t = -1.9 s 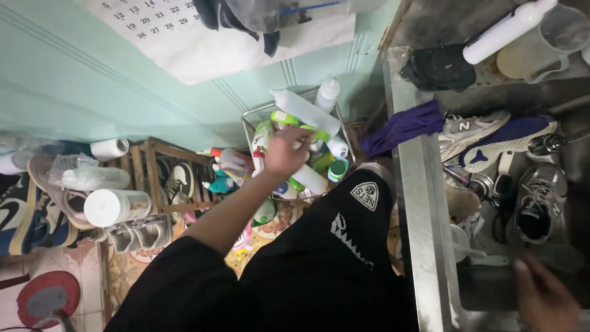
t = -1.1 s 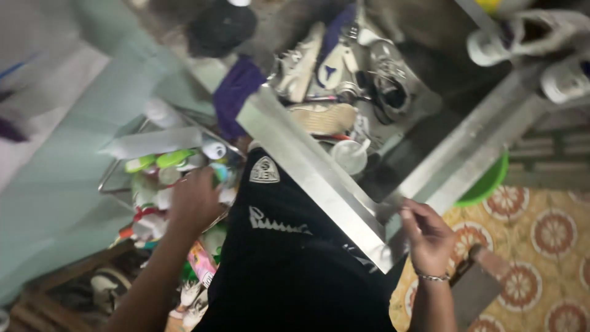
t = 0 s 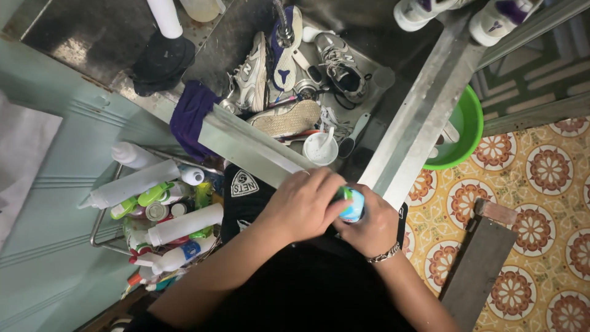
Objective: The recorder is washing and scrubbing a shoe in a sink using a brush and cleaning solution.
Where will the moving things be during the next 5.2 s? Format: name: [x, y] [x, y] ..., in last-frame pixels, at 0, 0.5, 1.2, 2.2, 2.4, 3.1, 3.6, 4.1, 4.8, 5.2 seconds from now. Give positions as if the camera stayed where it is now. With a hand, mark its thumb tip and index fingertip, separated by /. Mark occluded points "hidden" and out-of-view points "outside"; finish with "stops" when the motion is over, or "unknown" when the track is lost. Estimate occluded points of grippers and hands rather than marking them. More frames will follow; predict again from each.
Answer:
blue and green cleaner bottle: [352, 206] [352, 203] [362, 165] [362, 156] [368, 158] [348, 175] [279, 204] [202, 211] [214, 195] [216, 189]
green bottle cap: [343, 194] [313, 173] [287, 129] [294, 135] [300, 140] [332, 168] [274, 198] [177, 214] [209, 198] [211, 190]
left hand: [349, 213]/[348, 186] [330, 179]/[323, 167] [302, 134]/[288, 118] [308, 142]/[292, 117] [311, 150]/[300, 127] [327, 171]/[328, 145] [212, 175]/[190, 146] [220, 216]/[186, 190] [225, 198]/[208, 188] [221, 199]/[208, 180]
right hand: [334, 210]/[349, 187] [335, 207]/[354, 185] [365, 185]/[376, 161] [371, 174]/[378, 157] [362, 182]/[377, 157] [323, 182]/[343, 155] [271, 227]/[265, 204] [228, 230]/[221, 179] [324, 152]/[326, 144] [322, 156]/[324, 150]

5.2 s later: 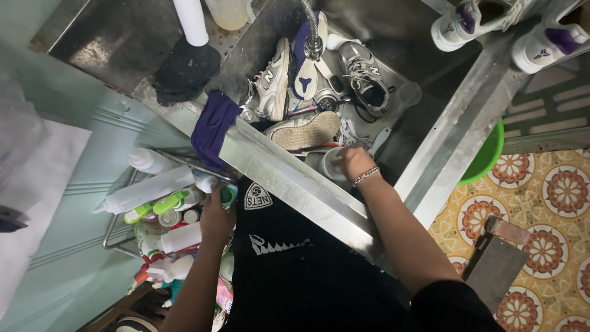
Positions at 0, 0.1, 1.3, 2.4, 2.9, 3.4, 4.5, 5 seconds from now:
white sneaker with tan sole: [304, 131] [304, 131] [304, 131] [316, 105] [294, 164] stops
left hand: [234, 203]/[222, 183] [235, 203]/[222, 182] [277, 149]/[271, 146] [316, 131]/[308, 110] [290, 200]/[281, 174] [283, 196]/[276, 173] stops

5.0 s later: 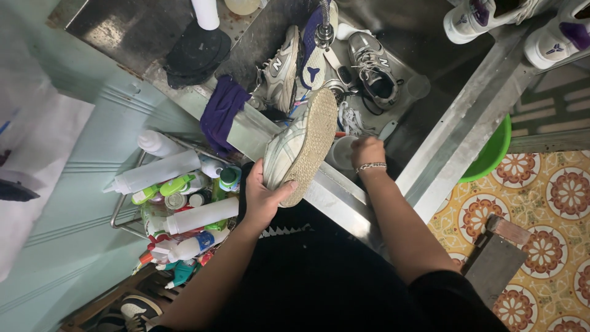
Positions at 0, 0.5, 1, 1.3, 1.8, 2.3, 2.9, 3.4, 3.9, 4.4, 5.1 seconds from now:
white sneaker with tan sole: [301, 148] [298, 150] [308, 139] [309, 139] [373, 180] [377, 179] [374, 180] [375, 182] [377, 181] [373, 181] [376, 186]
white scrub brush: hidden hidden [351, 150] [360, 142] [431, 156] [416, 166] [423, 165] [393, 172] [430, 152] [408, 160] [418, 172]
left hand: [294, 182]/[286, 160] [293, 183]/[267, 152] [289, 191]/[291, 160] [307, 191]/[282, 155] [348, 211]/[349, 176] [352, 211]/[357, 175] [344, 215]/[357, 182] stops
right hand: [352, 148]/[353, 146] [351, 157]/[357, 153] [368, 156]/[361, 145] [371, 155]/[370, 145] [435, 182]/[448, 153] [414, 187]/[422, 167] [417, 185]/[423, 168] [404, 190]/[406, 176] [420, 175]/[423, 158] [413, 179]/[414, 164] [414, 193]/[419, 176]

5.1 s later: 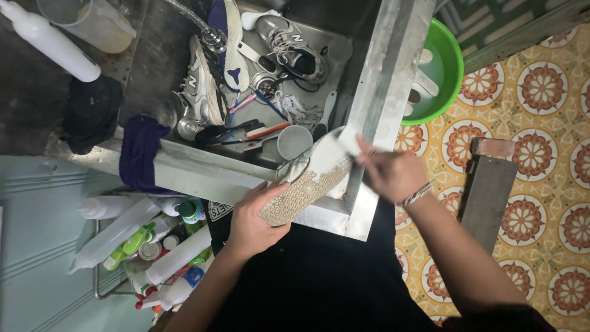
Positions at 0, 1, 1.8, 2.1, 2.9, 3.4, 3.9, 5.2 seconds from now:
white sneaker with tan sole: [307, 177] [310, 177] [309, 178] [308, 180] [309, 180] [308, 180] [315, 170] [324, 169]
white scrub brush: [349, 142] [362, 136] [365, 144] [348, 163] [325, 181] [347, 164] [363, 143] [374, 124]
left hand: [289, 219]/[287, 185] [288, 220]/[287, 186] [287, 219]/[284, 184] [287, 220]/[285, 185] [288, 218]/[286, 184] [287, 221]/[285, 185] [301, 212]/[294, 178] [304, 217]/[301, 180]
right hand: [354, 165]/[352, 145] [372, 158]/[363, 149] [380, 161]/[375, 157] [370, 178]/[361, 171] [354, 188]/[345, 186] [368, 180]/[365, 177] [374, 161]/[369, 139] [366, 151]/[377, 129]

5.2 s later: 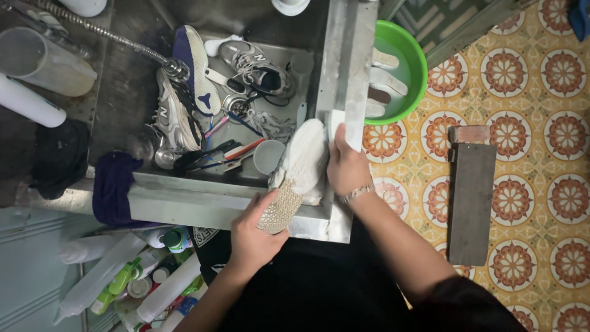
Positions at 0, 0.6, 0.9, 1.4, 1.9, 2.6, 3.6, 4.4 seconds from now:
white scrub brush: [336, 124] [328, 117] [325, 167] [328, 172] [325, 164] [328, 169] [303, 174] [299, 165]
right hand: [334, 152]/[340, 129] [326, 137]/[331, 128] [327, 194]/[331, 167] [326, 199]/[334, 172] [326, 190]/[330, 163] [329, 195]/[334, 168] [311, 199]/[309, 172] [311, 190]/[311, 158]

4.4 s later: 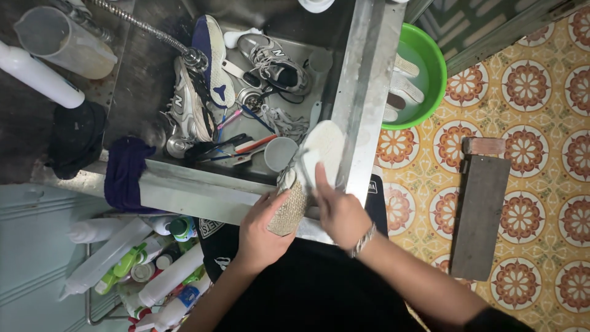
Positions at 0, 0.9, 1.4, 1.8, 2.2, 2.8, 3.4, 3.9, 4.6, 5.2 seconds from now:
white scrub brush: [312, 166] [329, 132] [326, 124] [313, 169] [306, 183] [314, 172] [332, 142] [314, 172] [304, 188] [308, 177]
left hand: [295, 223]/[288, 190] [296, 225]/[289, 193] [295, 225]/[288, 192] [296, 219]/[285, 183] [298, 212]/[283, 175] stops
right hand: [321, 192]/[325, 160] [337, 156]/[333, 131] [336, 145]/[330, 125] [330, 182]/[318, 157] [334, 196]/[313, 176] [336, 188]/[324, 177] [350, 160]/[333, 137] [335, 183]/[314, 169] [324, 194]/[308, 182] [329, 189]/[314, 179]

